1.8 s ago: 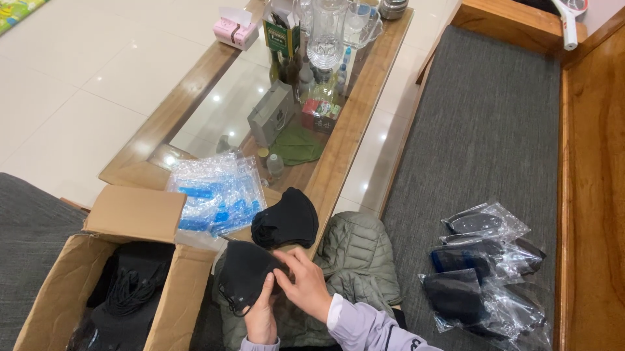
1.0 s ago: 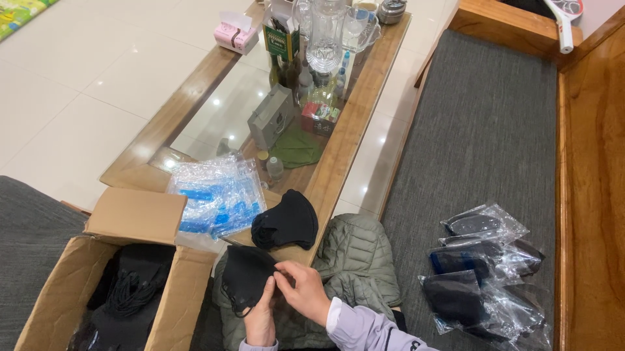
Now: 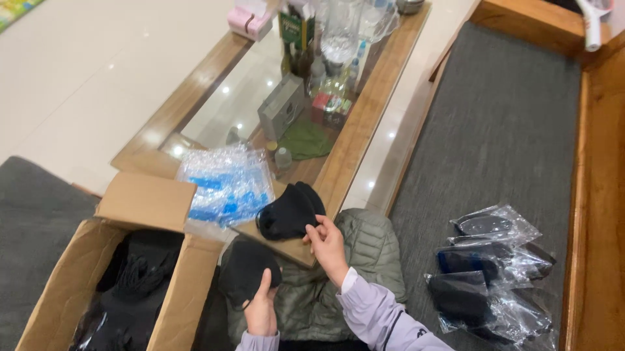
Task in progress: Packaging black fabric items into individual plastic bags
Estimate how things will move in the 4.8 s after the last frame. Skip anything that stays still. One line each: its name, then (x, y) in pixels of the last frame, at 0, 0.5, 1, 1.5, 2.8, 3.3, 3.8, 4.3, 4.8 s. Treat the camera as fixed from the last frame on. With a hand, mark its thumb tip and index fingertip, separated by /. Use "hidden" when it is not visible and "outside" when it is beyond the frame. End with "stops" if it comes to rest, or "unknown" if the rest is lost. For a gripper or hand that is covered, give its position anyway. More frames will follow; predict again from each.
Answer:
black fabric mask: (248, 269) (250, 268) (253, 267) (253, 266) (257, 264) (257, 263) (259, 254) (291, 209) (292, 212)
black fabric mask: hidden hidden hidden hidden hidden hidden (260, 274) (249, 267) (249, 265)
right hand: (308, 226)/(312, 218) (311, 225)/(313, 208) (310, 227)/(312, 208) (310, 227)/(312, 208) (287, 259)/(286, 255) (284, 265)/(280, 263) (290, 249)/(286, 246) (312, 219)/(315, 218) (308, 222)/(312, 205)

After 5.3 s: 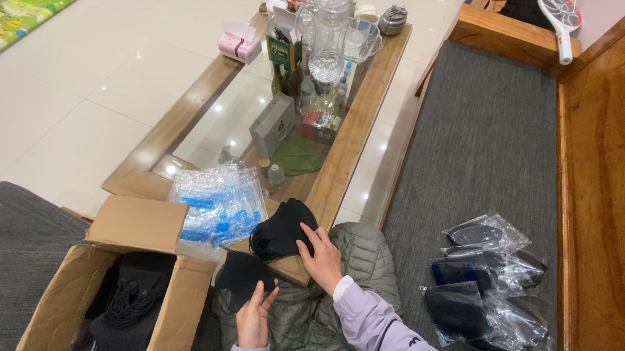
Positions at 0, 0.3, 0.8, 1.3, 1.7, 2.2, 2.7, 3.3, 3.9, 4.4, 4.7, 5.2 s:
stack of black fabric masks: (283, 231) (283, 231) (283, 231) (283, 231) (283, 231) (283, 231) (283, 231) (283, 231) (284, 238) (283, 244) (284, 250) (280, 256)
black fabric mask: (244, 277) (257, 269) (253, 272) (255, 272) (258, 271) (260, 276) (279, 231) (283, 231) hidden hidden hidden hidden
left hand: (262, 283)/(267, 282) (271, 282)/(267, 278) (264, 280)/(266, 284) (268, 283)/(270, 288) (269, 285)/(265, 281) (267, 285)/(260, 272) (267, 284)/(264, 272) (264, 282)/(264, 271) (262, 278)/(259, 268) (271, 255)/(261, 225) (274, 262)/(271, 230) (269, 268)/(281, 243)
right hand: (299, 242)/(302, 224) (299, 243)/(301, 224) (299, 243)/(301, 223) (299, 242)/(302, 223) (300, 242)/(302, 224) (269, 286)/(273, 277) (299, 234)/(301, 234) (302, 237)/(314, 214) (297, 245)/(312, 231) (287, 256)/(294, 239) (294, 260)/(290, 241) (292, 258)/(288, 242)

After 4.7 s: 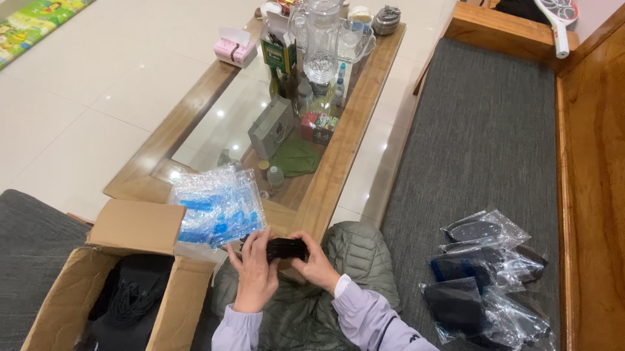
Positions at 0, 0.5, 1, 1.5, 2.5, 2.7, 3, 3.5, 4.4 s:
stack of black fabric masks: (282, 249) (279, 254) (278, 250) (279, 251) (277, 252) (277, 264) stops
left hand: (274, 261)/(269, 230) (269, 267)/(279, 242) (274, 266)/(276, 238) (274, 268)/(278, 242) (277, 261)/(244, 241) (265, 262)/(252, 243) (270, 264)/(267, 250) (249, 268)/(267, 252) (258, 261)/(264, 250)
right hand: (294, 259)/(289, 241) (290, 257)/(287, 241) (294, 255)/(288, 241) (294, 253)/(289, 242) (290, 257)/(289, 242) (286, 270)/(281, 254) (286, 273)/(287, 248) (279, 278)/(274, 251) (278, 274)/(279, 253)

